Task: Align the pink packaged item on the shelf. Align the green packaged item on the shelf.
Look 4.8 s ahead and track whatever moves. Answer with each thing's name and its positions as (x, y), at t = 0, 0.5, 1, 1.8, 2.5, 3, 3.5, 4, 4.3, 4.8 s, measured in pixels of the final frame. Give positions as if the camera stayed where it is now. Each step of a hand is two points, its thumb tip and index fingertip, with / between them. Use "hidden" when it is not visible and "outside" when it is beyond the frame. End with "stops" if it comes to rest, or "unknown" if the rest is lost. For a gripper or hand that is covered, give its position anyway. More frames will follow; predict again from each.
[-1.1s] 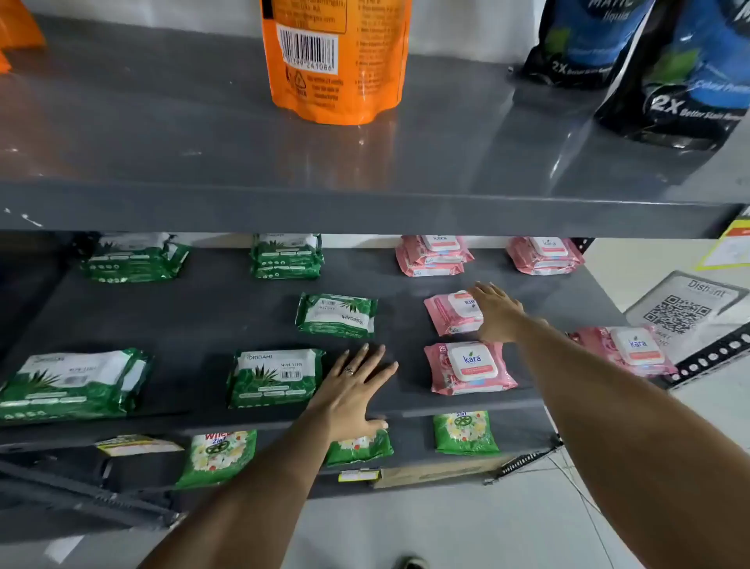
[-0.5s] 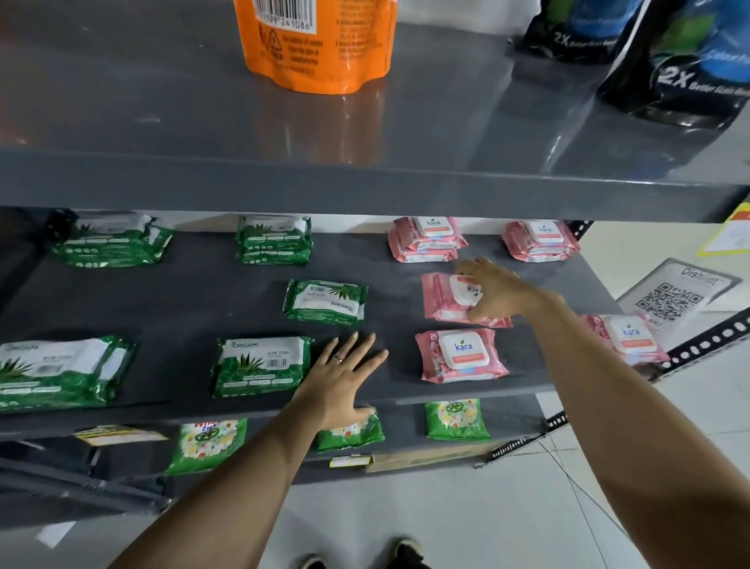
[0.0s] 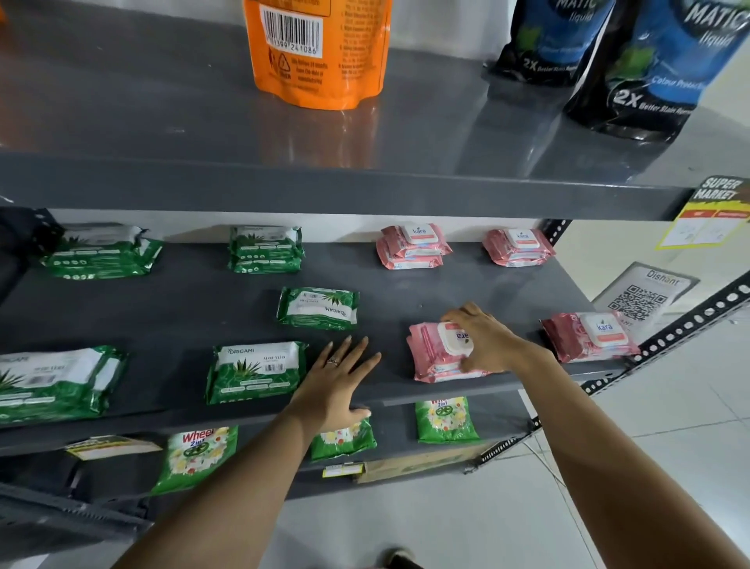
green aloe vera wipes pack: (318, 309) (318, 309) (318, 309) (318, 309) (318, 309) (318, 309) (314, 308) (271, 337) (260, 354) (257, 365)
left hand: (370, 407)/(379, 350) (370, 406)/(379, 349) (368, 406)/(378, 348) (368, 407)/(377, 350) (369, 406)/(377, 349) (368, 409)/(372, 347) (230, 429)/(203, 339) (200, 420)/(189, 350) stops
right hand: (462, 374)/(443, 321) (444, 316)/(470, 310) (426, 319)/(450, 303) (449, 363)/(445, 307) (464, 368)/(437, 317) (462, 372)/(434, 308) (332, 325)/(334, 274) (283, 369)/(282, 321) (260, 372)/(258, 315) (249, 333)/(276, 300)

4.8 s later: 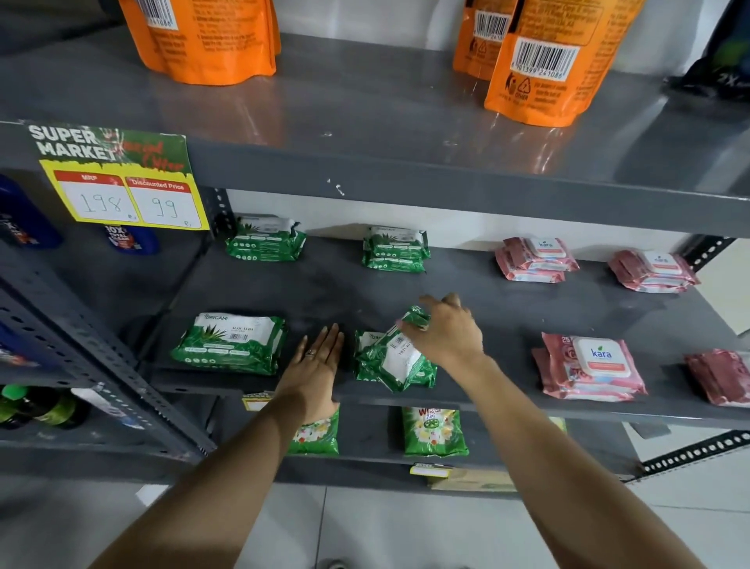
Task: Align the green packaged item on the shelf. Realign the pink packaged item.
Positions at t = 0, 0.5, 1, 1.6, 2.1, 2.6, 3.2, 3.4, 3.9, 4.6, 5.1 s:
left hand: (344, 393)/(338, 327) (344, 395)/(338, 327) (344, 394)/(336, 327) (344, 396)/(337, 328) (345, 395)/(338, 328) (345, 396)/(336, 329) (344, 396)/(337, 328) (344, 396)/(337, 328) (346, 398)/(336, 328) (346, 396)/(338, 331) (340, 410)/(336, 339)
right hand: (402, 323)/(421, 296) (377, 340)/(413, 309) (396, 379)/(396, 308) (392, 378)/(387, 320) (416, 377)/(402, 318) (416, 373)/(404, 321) (419, 372)/(403, 321) (419, 373)/(403, 322) (420, 371)/(406, 322) (590, 386)/(589, 312) (599, 394)/(577, 333)

